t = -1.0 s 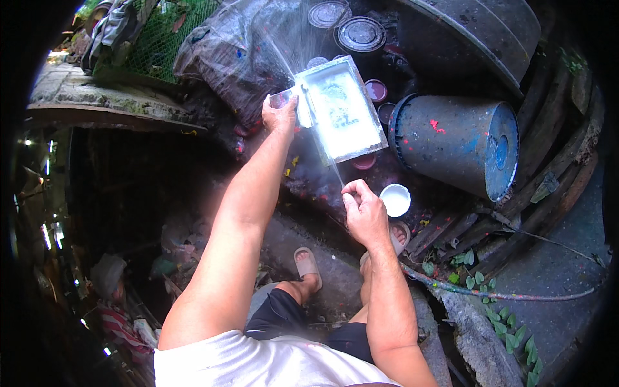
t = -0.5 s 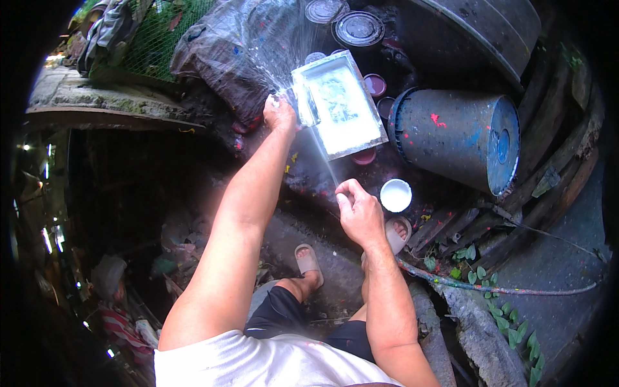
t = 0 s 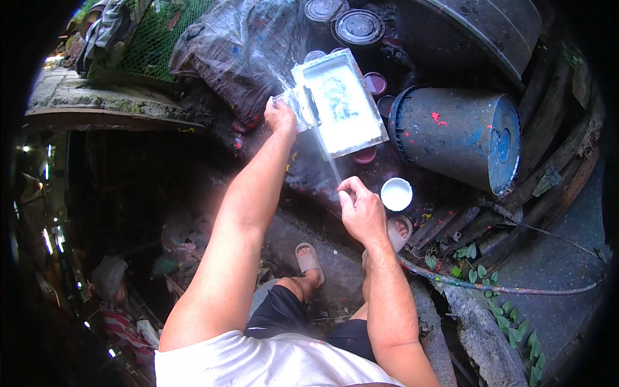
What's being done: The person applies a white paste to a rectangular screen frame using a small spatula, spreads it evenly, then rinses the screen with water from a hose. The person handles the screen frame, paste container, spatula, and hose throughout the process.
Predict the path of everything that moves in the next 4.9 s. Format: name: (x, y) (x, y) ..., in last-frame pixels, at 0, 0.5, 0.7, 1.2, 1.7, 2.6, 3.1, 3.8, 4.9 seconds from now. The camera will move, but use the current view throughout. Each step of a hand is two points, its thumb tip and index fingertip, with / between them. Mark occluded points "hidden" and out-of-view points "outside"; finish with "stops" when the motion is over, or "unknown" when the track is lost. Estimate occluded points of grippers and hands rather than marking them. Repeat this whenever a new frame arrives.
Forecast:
paint-stained flat squeegee: (296, 108) (299, 113) (301, 113) (302, 114) (288, 110) (304, 95) (304, 100) (306, 104) (297, 98)
left hand: (278, 100)/(273, 98) (276, 104)/(272, 99) (279, 102)/(275, 99) (282, 104)/(277, 100) (283, 99)/(301, 101) (281, 89)/(306, 82) (284, 94)/(305, 87) (284, 98)/(307, 94) (314, 113)/(283, 86)

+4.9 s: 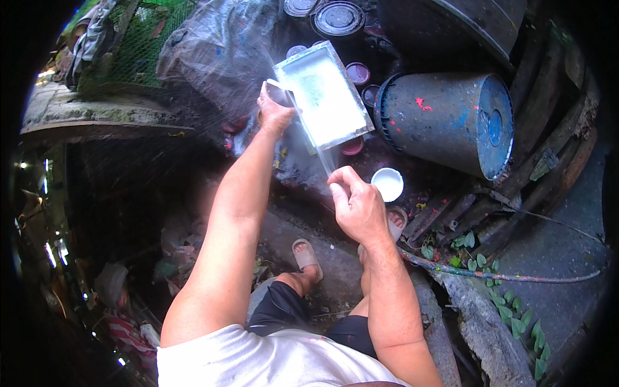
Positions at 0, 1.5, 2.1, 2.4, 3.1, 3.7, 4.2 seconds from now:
paint-stained flat squeegee: (280, 94) (316, 88) (319, 116) (318, 107) (289, 97) (280, 106) (286, 152)
left hand: (298, 108)/(265, 83) (311, 91)/(312, 86) (313, 107)/(305, 98) (311, 114)/(308, 102) (270, 85)/(261, 83) (278, 99)/(288, 99) (281, 149)/(289, 144)
right hand: (334, 185)/(334, 180) (337, 176)/(342, 172) (334, 179)/(337, 173) (339, 177)/(341, 165) (336, 182)/(338, 177) (336, 182)/(339, 178) (346, 178)/(354, 176)

